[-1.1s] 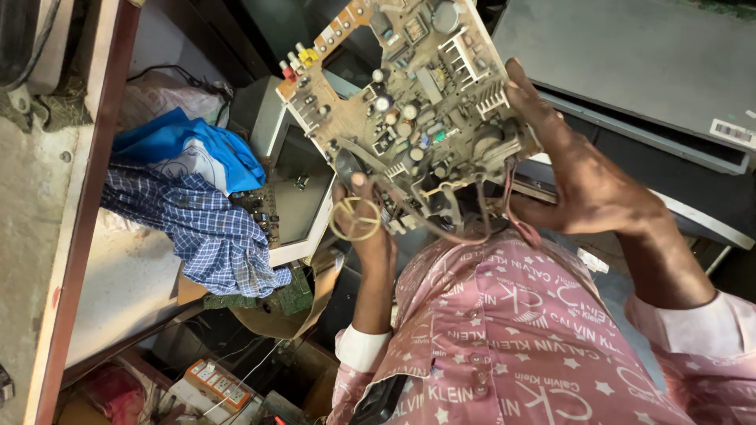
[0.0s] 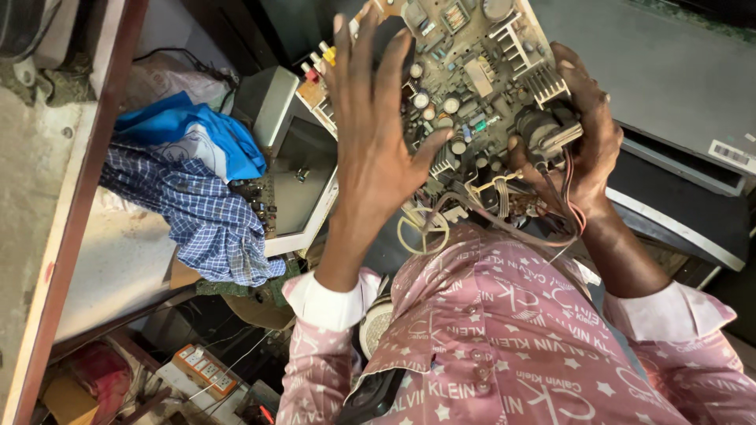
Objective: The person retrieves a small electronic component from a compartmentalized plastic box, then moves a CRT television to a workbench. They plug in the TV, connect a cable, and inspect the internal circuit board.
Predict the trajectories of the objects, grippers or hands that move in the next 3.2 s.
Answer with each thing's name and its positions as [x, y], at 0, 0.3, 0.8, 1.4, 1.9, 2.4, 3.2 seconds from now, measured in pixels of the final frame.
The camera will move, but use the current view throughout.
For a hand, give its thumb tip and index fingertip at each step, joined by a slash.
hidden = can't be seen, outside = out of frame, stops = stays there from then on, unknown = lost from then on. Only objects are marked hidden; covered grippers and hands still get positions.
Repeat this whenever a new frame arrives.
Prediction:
dusty TV circuit board with attached wires: [445, 109] [444, 109] [442, 137] [436, 153] [433, 149] [433, 146] [463, 162]
left hand: [458, 132]/[396, 39] [458, 137]/[430, 29] [436, 158]/[433, 53] [400, 163]/[382, 107] [394, 227]/[399, 207] [401, 254]/[420, 253] [433, 268]/[441, 264]
right hand: [513, 138]/[565, 68] [505, 140]/[554, 78] [487, 168]/[525, 93] [485, 190]/[510, 103] [487, 186]/[517, 112] [483, 176]/[518, 116] [520, 187]/[564, 137]

